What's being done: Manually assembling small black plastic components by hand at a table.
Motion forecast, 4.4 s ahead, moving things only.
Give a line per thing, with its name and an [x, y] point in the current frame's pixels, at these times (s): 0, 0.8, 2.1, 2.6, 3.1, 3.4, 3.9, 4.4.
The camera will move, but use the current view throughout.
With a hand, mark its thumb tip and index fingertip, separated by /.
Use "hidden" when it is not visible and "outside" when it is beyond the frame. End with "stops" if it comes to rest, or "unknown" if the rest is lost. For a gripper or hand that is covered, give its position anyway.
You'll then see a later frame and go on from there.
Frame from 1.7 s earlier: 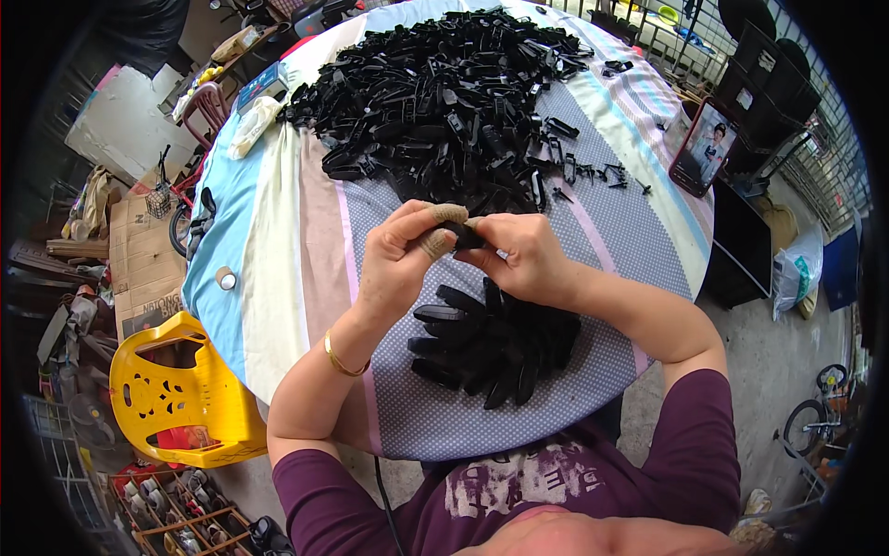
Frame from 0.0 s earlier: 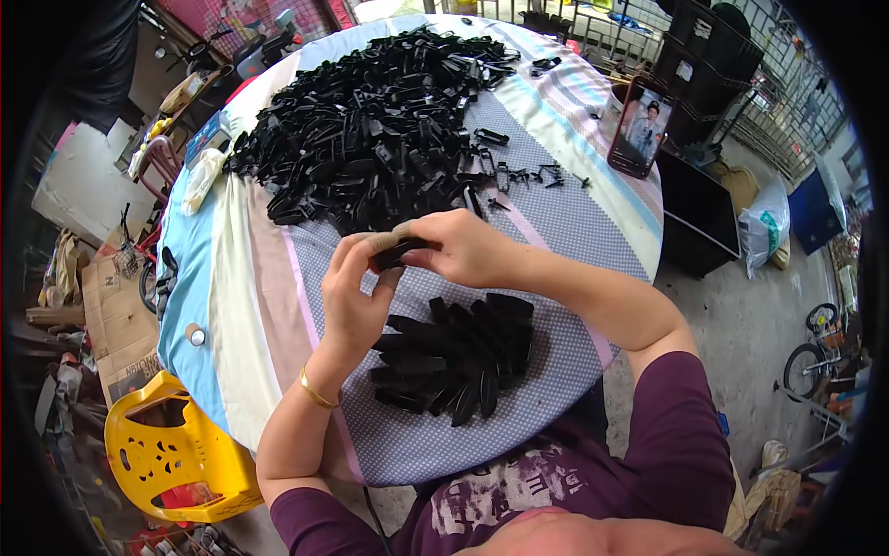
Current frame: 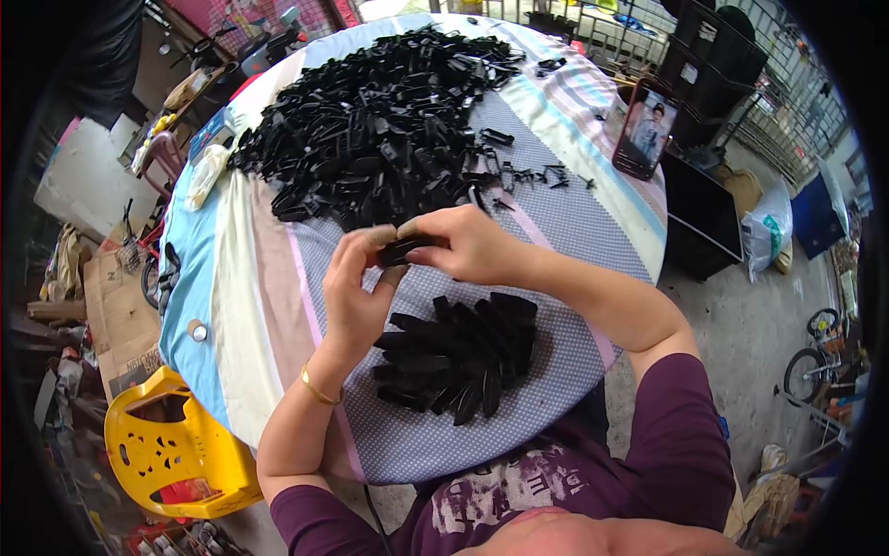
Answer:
black plastic clip: [406, 249] [393, 253] [412, 257] [387, 297] hidden hidden hidden hidden
black plastic clip: hidden hidden hidden hidden [418, 231] [396, 237] [402, 230] [404, 232]
left hand: [400, 263]/[389, 233] [360, 242]/[376, 225] [392, 261]/[396, 234] [394, 275]/[392, 254] [424, 233]/[413, 219] [396, 245]/[398, 231] [397, 244]/[392, 207] [403, 249]/[387, 227]
right hand: [416, 258]/[401, 237] [421, 257]/[405, 234] [411, 283]/[407, 249] [471, 270]/[447, 259] [458, 243]/[451, 225] [433, 209]/[430, 186] [417, 246]/[403, 222] [422, 248]/[402, 222]

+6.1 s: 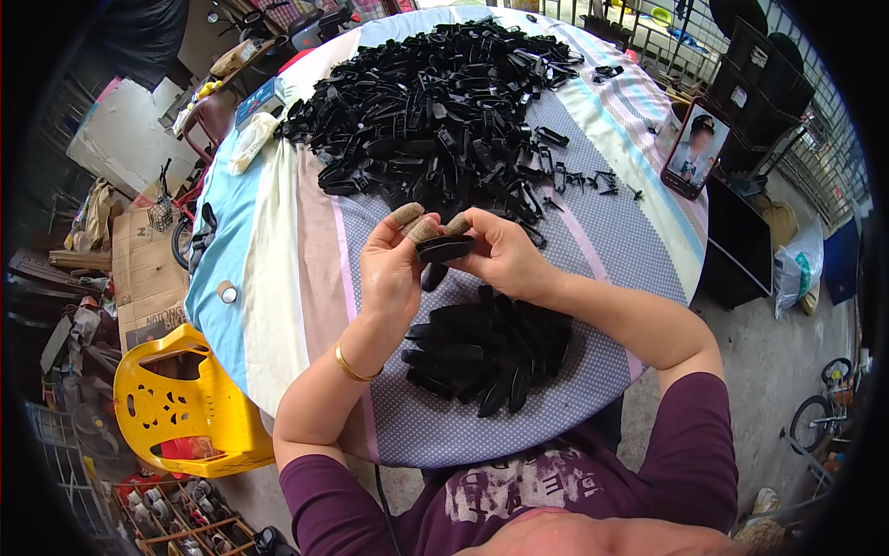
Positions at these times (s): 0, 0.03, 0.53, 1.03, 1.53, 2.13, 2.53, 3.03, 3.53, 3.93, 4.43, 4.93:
black plastic clip: [444, 249] [445, 249] [455, 293] [449, 305] [449, 305] [449, 305] [449, 305] [449, 305] [449, 305] hidden hidden hidden
black plastic clip: hidden hidden hidden [404, 205] [428, 202] [449, 217] [448, 219] [441, 221] [445, 217] [451, 224] stops
black plastic clip lever: hidden hidden hidden [480, 223] [495, 193] [491, 183] [467, 203] [468, 194] [466, 219] [484, 235] hidden hidden
left hand: [422, 223]/[413, 207] [422, 223]/[412, 207] [405, 209]/[402, 195] [418, 216]/[394, 183] [418, 219]/[420, 180] [455, 234]/[442, 200] [460, 239]/[451, 202] [437, 239]/[428, 187] [435, 229]/[415, 181] [442, 229]/[422, 185] [434, 235]/[431, 191] [457, 244]/[445, 203]
right hand: [445, 261]/[442, 239] [446, 262]/[444, 238] [438, 310]/[432, 292] [490, 233]/[492, 218] [479, 208]/[479, 162] [477, 196]/[480, 172] [467, 215]/[465, 199] [475, 199]/[469, 177] [463, 231]/[455, 207] [458, 240]/[457, 206] [449, 264]/[451, 244] [458, 246]/[443, 215]

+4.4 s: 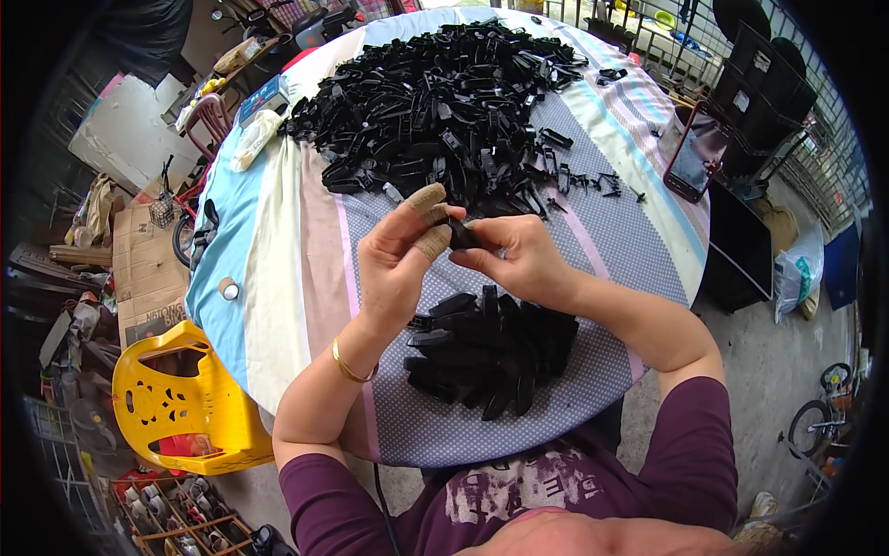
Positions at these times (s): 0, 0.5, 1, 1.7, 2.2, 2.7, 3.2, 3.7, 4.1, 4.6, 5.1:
black plastic clip: hidden hidden [428, 212] [439, 237] [446, 220] [458, 222] [456, 227] [454, 236] [453, 236] hidden hidden
left hand: [440, 235]/[437, 190] [462, 244]/[451, 203] [417, 228]/[430, 208] [442, 252]/[438, 228] [434, 232]/[432, 198] [453, 242]/[451, 209] [452, 243]/[447, 209] [437, 235]/[441, 199] [450, 246]/[438, 196] [469, 301]/[480, 258] [389, 211]/[397, 198]
right hand: [454, 264]/[456, 244] [462, 246]/[448, 215] [469, 250]/[465, 230] [479, 198]/[468, 184] [466, 214]/[456, 206] [481, 210]/[467, 190] [468, 216]/[462, 216] [449, 260]/[453, 258] [455, 259]/[450, 241] [498, 240]/[500, 225] [504, 181]/[501, 163]

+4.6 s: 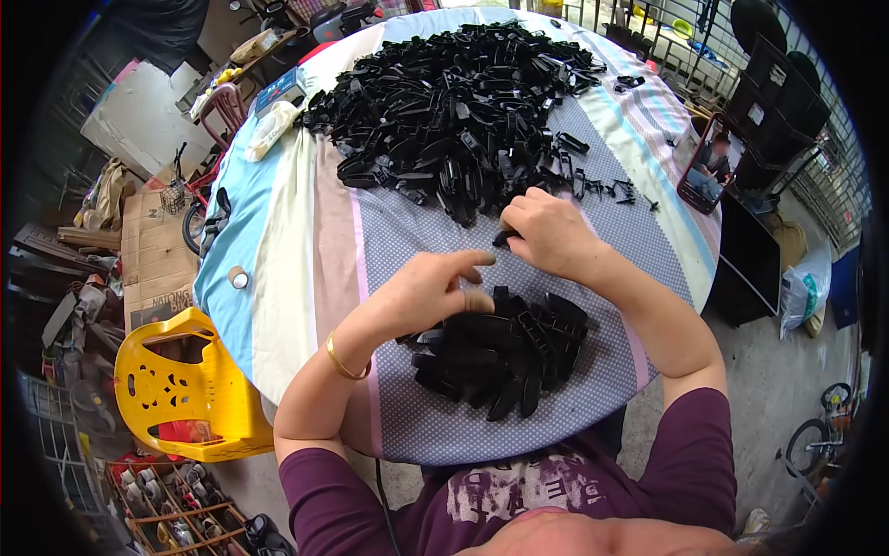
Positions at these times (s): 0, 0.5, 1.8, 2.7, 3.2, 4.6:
black plastic clip: hidden [413, 186] [469, 222] [448, 286] hidden hidden
black plastic clip: hidden hidden hidden hidden [446, 167] [470, 213]
left hand: [479, 301]/[491, 258] [402, 207]/[411, 195] [465, 238]/[463, 207] [468, 301]/[479, 264] [451, 169]/[430, 161] [469, 227]/[466, 199]
right hand: [510, 241]/[513, 226] [518, 183]/[516, 164] [483, 242]/[479, 215] [504, 228]/[507, 205] [495, 236]/[492, 220] [490, 234]/[479, 207]

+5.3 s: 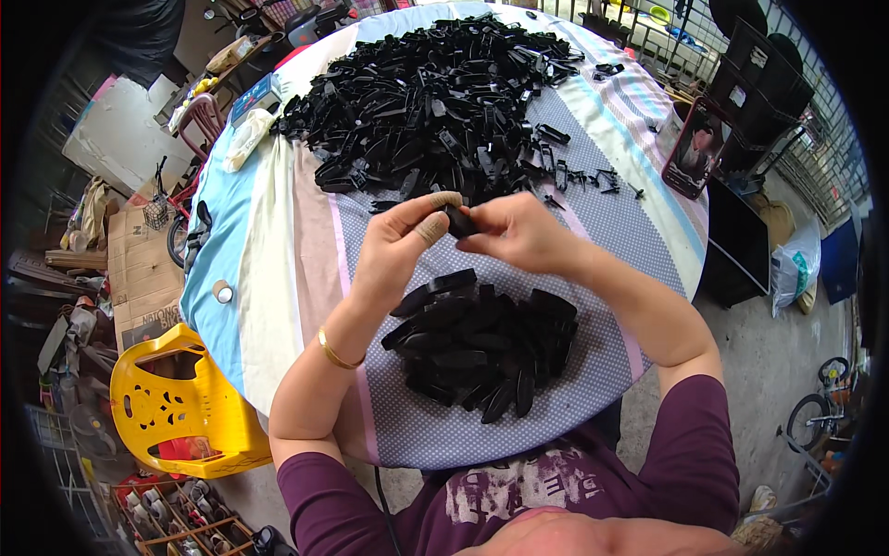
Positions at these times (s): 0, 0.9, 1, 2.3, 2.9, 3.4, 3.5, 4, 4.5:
black plastic clip: [460, 221] [479, 308] [479, 308] [479, 308] hidden hidden hidden hidden hidden
black plastic clip: hidden [446, 204] [446, 206] [463, 219] [466, 246] hidden hidden hidden hidden
black plastic clip: hidden hidden hidden hidden hidden [400, 190] [407, 189] [448, 213] [458, 209]
left hand: [444, 224]/[453, 202] [436, 214]/[443, 191] [439, 215]/[447, 191] [444, 216]/[453, 193] [482, 257]/[487, 215] [406, 191]/[395, 174] [401, 189]/[400, 174] [432, 217]/[442, 193] [447, 214]/[453, 190]
right hand: [461, 254]/[462, 230] [474, 225]/[472, 196] [471, 226]/[469, 196] [457, 241]/[462, 225] [493, 234]/[494, 213] [492, 228]/[492, 220] [486, 233]/[486, 225] [470, 215]/[457, 204] [467, 223]/[465, 206]

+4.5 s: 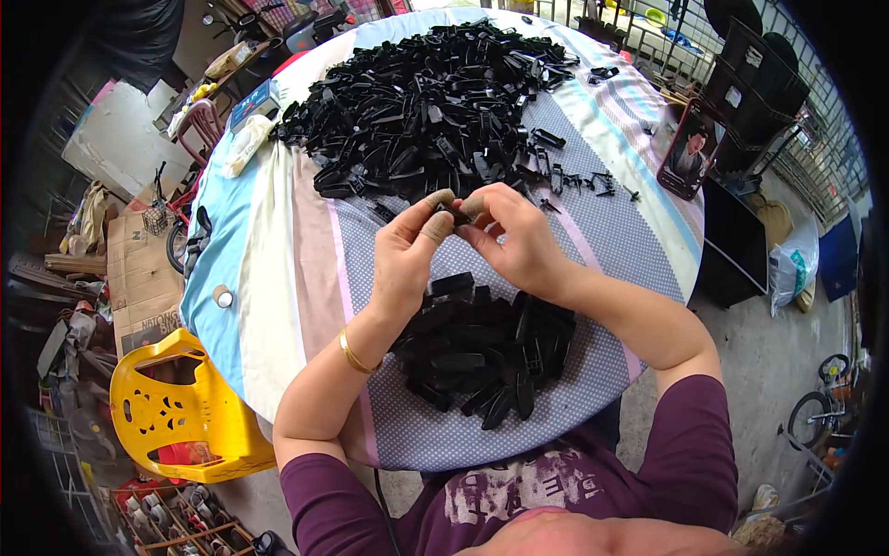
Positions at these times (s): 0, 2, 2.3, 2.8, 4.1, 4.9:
black plastic clip: [454, 213] [511, 330] [511, 330] [511, 330] hidden hidden
black plastic clip: hidden [457, 213] [456, 218] [456, 230] [521, 325] [521, 325]
black plastic clip: hidden hidden hidden hidden [486, 179] [454, 202]
left hand: [444, 218]/[449, 194] [445, 223]/[446, 201] [448, 226]/[446, 199] [443, 228]/[450, 206] [449, 214]/[452, 186] [431, 202]/[438, 178]
right hand: [463, 227]/[461, 210] [473, 229]/[467, 203] [465, 241]/[465, 213] [455, 253]/[460, 234] [482, 197]/[477, 165] [484, 193]/[481, 170]

